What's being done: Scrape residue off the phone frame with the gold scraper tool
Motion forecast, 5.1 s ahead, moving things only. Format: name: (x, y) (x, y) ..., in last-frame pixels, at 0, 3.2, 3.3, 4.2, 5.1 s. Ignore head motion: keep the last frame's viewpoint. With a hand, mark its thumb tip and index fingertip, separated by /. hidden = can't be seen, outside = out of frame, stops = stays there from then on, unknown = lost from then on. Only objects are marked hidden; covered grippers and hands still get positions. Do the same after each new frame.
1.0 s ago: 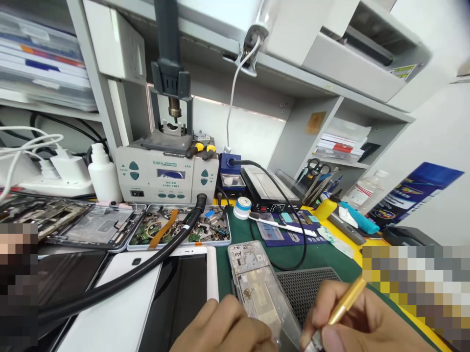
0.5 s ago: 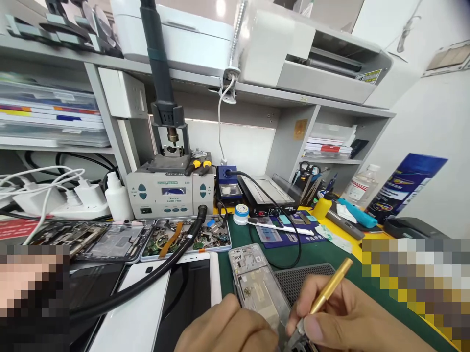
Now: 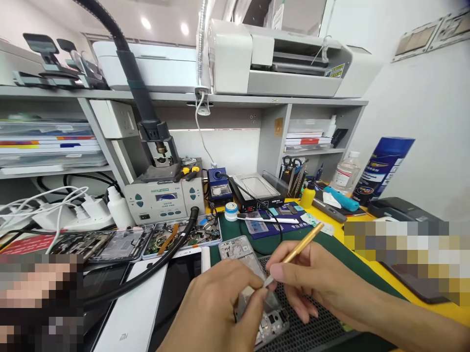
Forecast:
gold scraper tool: (295, 252) (294, 242) stops
right hand: (266, 269)/(272, 273) (272, 261)/(280, 266) (272, 262)/(280, 267) (274, 265)/(280, 269) (274, 265)/(282, 269)

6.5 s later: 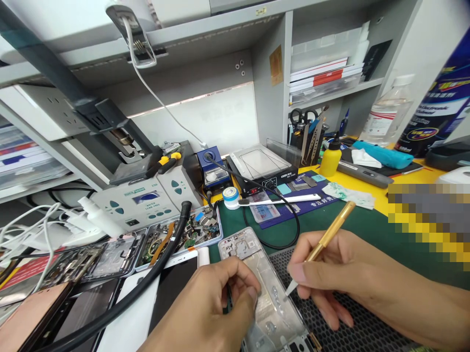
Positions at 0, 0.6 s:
left hand: (265, 286)/(258, 301) (257, 293)/(261, 307)

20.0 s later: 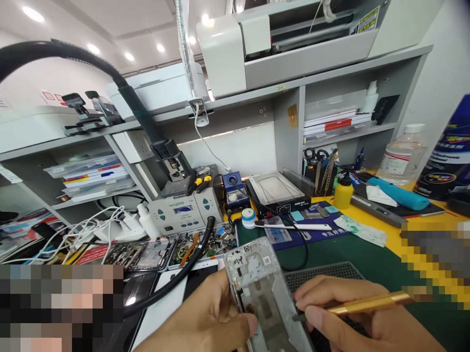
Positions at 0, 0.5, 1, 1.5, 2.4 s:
gold scraper tool: (360, 306) (351, 292) (345, 280) (372, 265) (327, 272)
silver phone frame: (266, 301) (267, 307) (265, 293) (270, 296) (288, 320)
left hand: (279, 340)/(279, 274) (273, 328)/(282, 294) (259, 289)/(266, 274) (253, 277)/(264, 274) (272, 325)/(284, 288)
right hand: (297, 302)/(293, 319) (297, 300)/(295, 314) (291, 277)/(302, 309) (310, 247)/(299, 253) (298, 315)/(313, 326)

